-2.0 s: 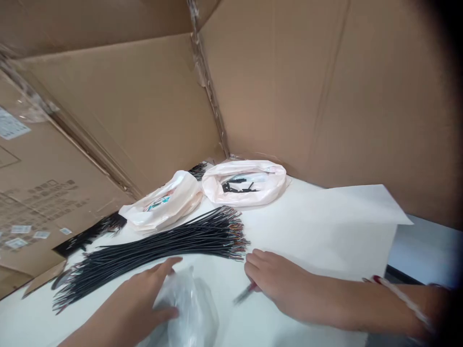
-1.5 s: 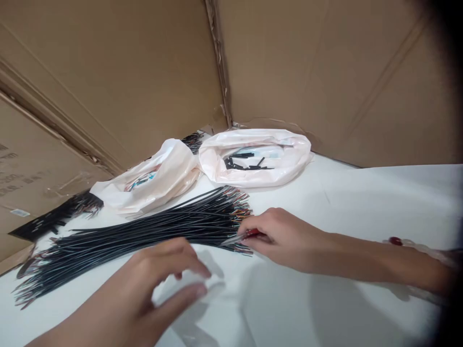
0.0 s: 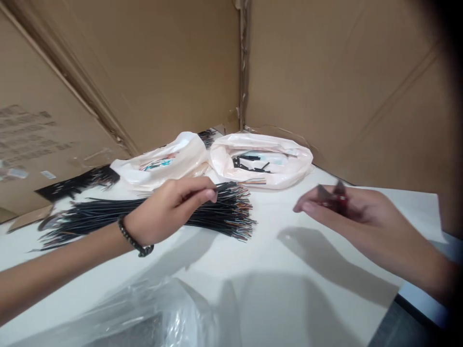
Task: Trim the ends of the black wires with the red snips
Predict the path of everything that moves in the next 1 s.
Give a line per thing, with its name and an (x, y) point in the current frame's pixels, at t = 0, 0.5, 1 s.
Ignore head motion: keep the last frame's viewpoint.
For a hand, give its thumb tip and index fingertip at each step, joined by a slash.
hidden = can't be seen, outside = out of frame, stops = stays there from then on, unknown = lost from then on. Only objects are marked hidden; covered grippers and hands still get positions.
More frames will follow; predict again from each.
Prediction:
red snips: (333, 198) (283, 311) hidden

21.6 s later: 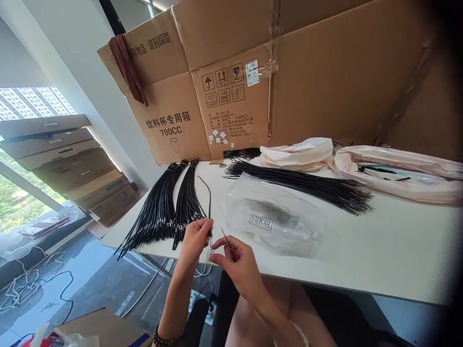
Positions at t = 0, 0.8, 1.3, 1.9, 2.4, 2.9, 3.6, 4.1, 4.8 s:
red snips: (229, 245) (228, 249) (227, 237) (235, 236) (229, 165) (231, 175) (261, 218) (332, 182) (289, 187)
black wire: (210, 207) (211, 208) (203, 203) (205, 202) (157, 127) (178, 188) (202, 248) (226, 263) (224, 262)
left hand: (213, 215)/(210, 232) (213, 217)/(208, 234) (207, 213)/(205, 229) (209, 199)/(209, 218) (244, 185)/(242, 195) (150, 152)/(158, 168) (265, 192)/(257, 217) (272, 215)/(257, 227) (253, 213)/(251, 225)
right hand: (207, 255)/(212, 250) (206, 256)/(208, 249) (215, 237)/(216, 240) (223, 242)/(219, 227) (215, 174)/(228, 179) (241, 175)/(235, 179) (273, 205)/(256, 208) (317, 177)/(296, 187) (279, 189)/(269, 184)

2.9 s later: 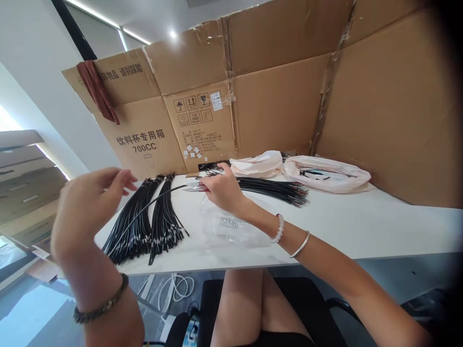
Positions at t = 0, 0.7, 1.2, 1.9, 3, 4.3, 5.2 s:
red snips: (200, 185) (224, 217) (270, 184) (248, 191) (247, 189) (242, 201) (251, 201)
black wire: (153, 201) (180, 251) (203, 258) (203, 259) (206, 259) (216, 258) (206, 257)
left hand: (126, 171)/(134, 183) (223, 195)/(219, 215) (230, 212)/(222, 225) (220, 215)/(218, 225) (226, 217)/(225, 230) (227, 203)/(229, 208) (232, 207)/(230, 220)
right hand: (208, 184)/(204, 188) (231, 205)/(220, 210) (261, 182)/(250, 190) (240, 194)/(234, 191) (233, 195)/(236, 196) (235, 197)/(229, 199) (237, 191)/(229, 199)

